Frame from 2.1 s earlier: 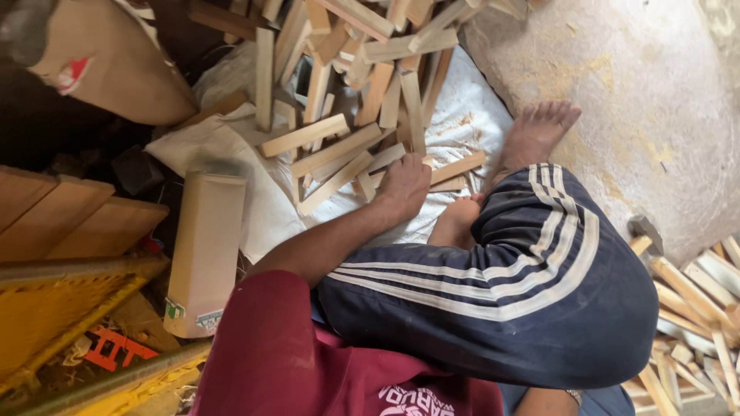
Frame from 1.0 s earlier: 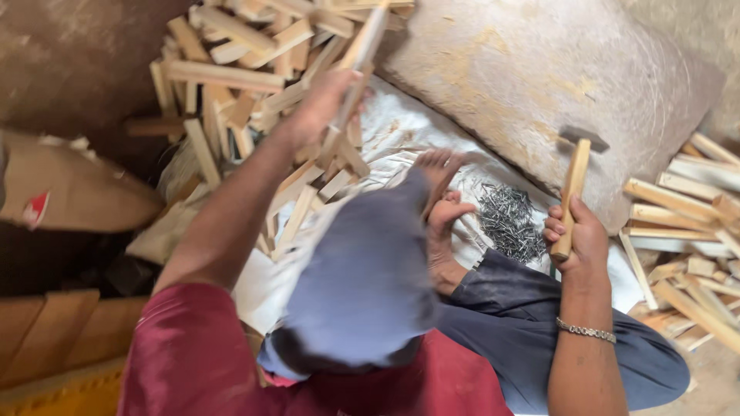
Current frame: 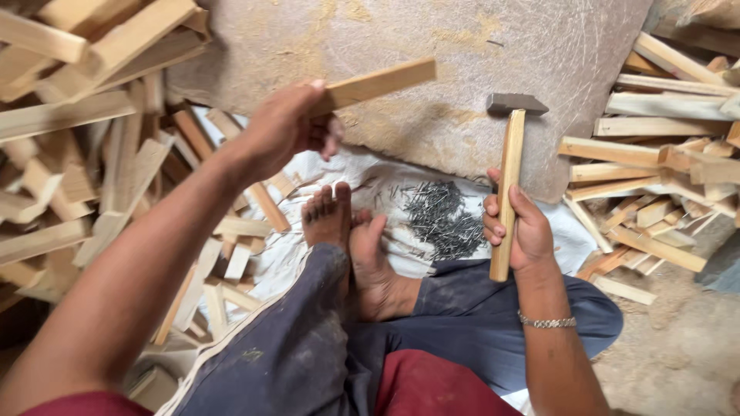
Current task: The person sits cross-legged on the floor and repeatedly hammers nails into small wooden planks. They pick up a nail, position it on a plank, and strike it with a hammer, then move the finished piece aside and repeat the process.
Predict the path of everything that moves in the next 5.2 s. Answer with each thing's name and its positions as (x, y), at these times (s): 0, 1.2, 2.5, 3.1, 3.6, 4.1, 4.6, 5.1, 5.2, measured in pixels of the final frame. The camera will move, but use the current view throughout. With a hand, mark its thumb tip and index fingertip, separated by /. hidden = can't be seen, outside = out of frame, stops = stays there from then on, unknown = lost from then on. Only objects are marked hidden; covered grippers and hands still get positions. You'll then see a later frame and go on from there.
square-headed hammer with pale wooden handle: (510, 179) (515, 163) (535, 250) (566, 247) (549, 259) stops
ball-peen hammer with wooden handle: hidden hidden outside outside (295, 337) (637, 350) (502, 211) (497, 217) (497, 218)
tan wooden plank: (364, 87) (411, 77) stops
left hand: (323, 84)/(331, 106) (159, 209)/(146, 203) (244, 208)/(212, 195) outside unknown
right hand: (517, 186)/(491, 175) (517, 170)/(506, 167) (519, 260)/(536, 230) (559, 259)/(579, 231) outside/(460, 320) (715, 327)/(721, 327) (480, 217)/(491, 196) (483, 230)/(479, 206) (477, 230)/(479, 206)

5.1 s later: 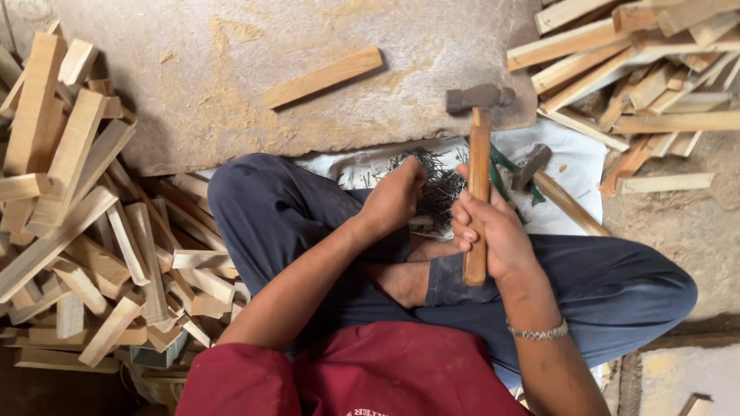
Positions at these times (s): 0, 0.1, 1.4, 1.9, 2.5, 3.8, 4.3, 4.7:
ball-peen hammer with wooden handle: (479, 173) (478, 174) (448, 169) (442, 153) (408, 108) (451, 151) (449, 154) (436, 132)
tan wooden plank: (324, 77) (324, 77) (299, 88) (301, 89) (298, 88) (321, 83) (335, 69) (335, 69)
left hand: (420, 179)/(419, 176) (416, 176)/(415, 172) (342, 57)/(348, 51) (356, 60)/(358, 50) (362, 66)/(329, 13) (350, 38)/(355, 6) (305, 70)/(283, 64) (425, 184)/(425, 178)
right hand: (466, 193)/(458, 168) (459, 196)/(459, 169) (448, 209)/(435, 184) (432, 207)/(444, 172) (413, 168)/(439, 124) (436, 197)/(457, 168) (433, 197)/(448, 166) (431, 179)/(454, 143)

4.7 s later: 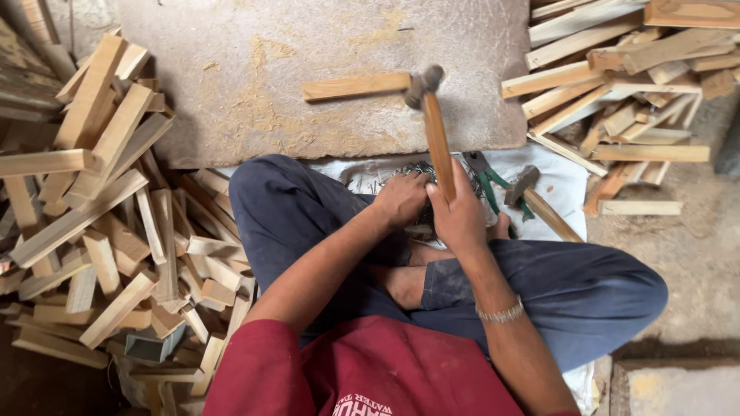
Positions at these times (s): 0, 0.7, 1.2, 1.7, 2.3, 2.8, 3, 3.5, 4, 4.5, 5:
ball-peen hammer with wooden handle: (438, 148) (460, 176) (452, 179) (452, 180) (455, 184) (451, 128) (443, 120) (453, 125) (459, 114) (454, 145) (431, 174)
tan wooden plank: (356, 86) (356, 86) (356, 86) (347, 90) (348, 93) (351, 93) (353, 92) (358, 92) (358, 92) (357, 91) (367, 64)
left hand: (425, 200)/(425, 194) (407, 181)/(414, 164) (397, 120)/(398, 109) (385, 69)/(386, 63) (393, 73)/(395, 72) (404, 81)/(383, 37) (405, 80)/(382, 32) (385, 83)/(373, 34) (381, 83)/(377, 41) (383, 74)/(375, 35) (355, 78)/(354, 39)
right hand: (433, 190)/(454, 159) (450, 203)/(449, 186) (441, 205)/(439, 189) (442, 207)/(441, 188) (444, 212)/(445, 192) (441, 173)/(471, 139) (439, 171)/(467, 137) (445, 170)/(473, 138) (453, 162)/(480, 127) (440, 188)/(461, 164) (420, 200)/(420, 183)

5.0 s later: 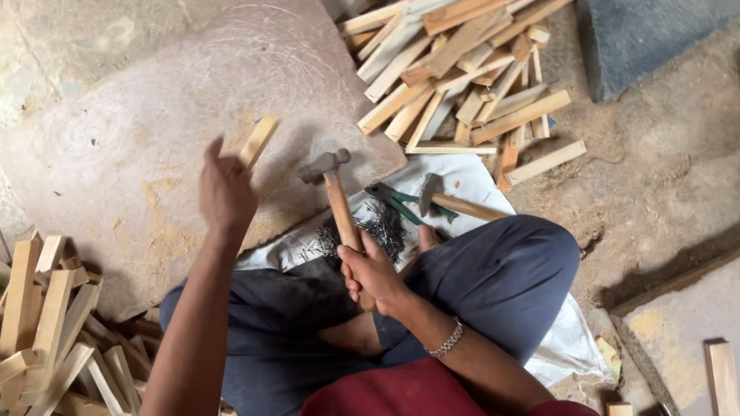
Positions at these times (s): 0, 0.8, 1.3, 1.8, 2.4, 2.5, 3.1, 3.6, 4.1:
ball-peen hammer with wooden handle: (343, 220) (353, 216) (355, 213) (358, 220) (367, 212) (366, 201) (368, 208) (366, 216) (367, 218)
pale wooden plank: (49, 329) (26, 365) (102, 237) (240, 169) (226, 178) stops
left hand: (245, 171)/(227, 142) (92, 279)/(80, 277) (123, 230)/(123, 225) (251, 156)/(256, 151) (377, 245)/(377, 243) (378, 246)/(377, 244) (327, 215)/(327, 205) (277, 150)/(280, 144) (278, 148)/(280, 148)
right hand: (341, 248)/(340, 230) (353, 234)/(347, 228) (355, 236)/(348, 228) (355, 241)/(348, 228) (364, 234)/(359, 220) (358, 225)/(359, 211) (360, 236)/(362, 220) (360, 242)/(356, 227) (359, 246)/(355, 230)

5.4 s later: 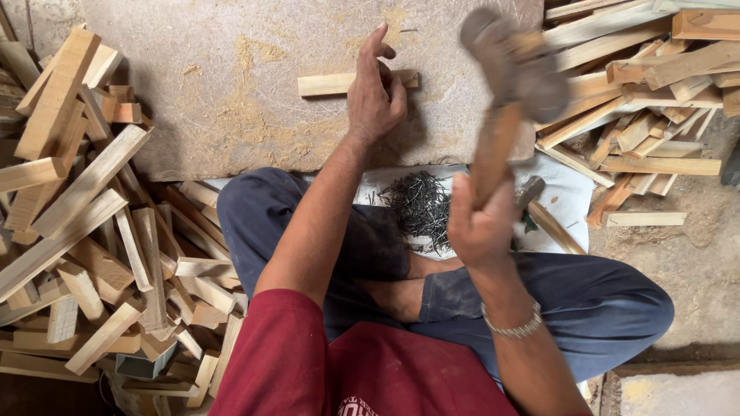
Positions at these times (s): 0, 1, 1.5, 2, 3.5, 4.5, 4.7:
ball-peen hammer with wooden handle: (495, 144) (457, 190) (457, 192) (460, 190) (470, 187) (470, 190) (466, 174)
pale wooden plank: (356, 83) (381, 72) (372, 85) (370, 86) (370, 86) (364, 83) (360, 81)
left hand: (389, 80)/(377, 27) (337, 14)/(329, 14) (367, 86)/(361, 74) (429, 216)/(427, 206) (392, 88)/(396, 89) (401, 69)/(404, 66) (405, 73)/(400, 37)
right hand: (454, 176)/(478, 152) (439, 209)/(442, 213) (440, 211)/(440, 207) (440, 211)/(444, 213) (452, 210)/(452, 201) (449, 216)/(453, 211) (450, 206)/(458, 201)

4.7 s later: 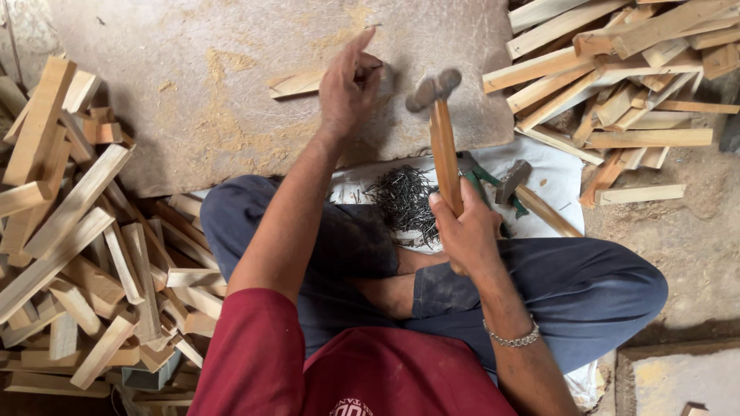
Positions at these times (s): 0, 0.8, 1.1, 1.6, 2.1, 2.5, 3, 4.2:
ball-peen hammer with wooden handle: (445, 162) (456, 123) (444, 133) (425, 184) (422, 202) (441, 177) (439, 178) (446, 178)
pale wooden plank: (324, 79) (320, 78) (322, 78) (345, 67) hidden hidden hidden hidden
pale wooden plank: (77, 200) (77, 200) (77, 200) (77, 200) (77, 200) (68, 206) (149, 130) (332, 87)
left hand: (380, 68)/(370, 33) (365, 71)/(347, 22) (364, 73)/(350, 20) (316, 78)/(320, 21) (659, 64)/(649, 6) (142, 152)/(140, 155) (139, 108)/(145, 95) (422, 198)/(424, 191)
right hand: (432, 196)/(441, 190) (423, 161)/(442, 142) (424, 177)/(438, 171) (410, 204)/(405, 198) (411, 200)/(412, 216) (429, 190)/(423, 184) (428, 192)/(422, 186) (435, 197)/(426, 190)

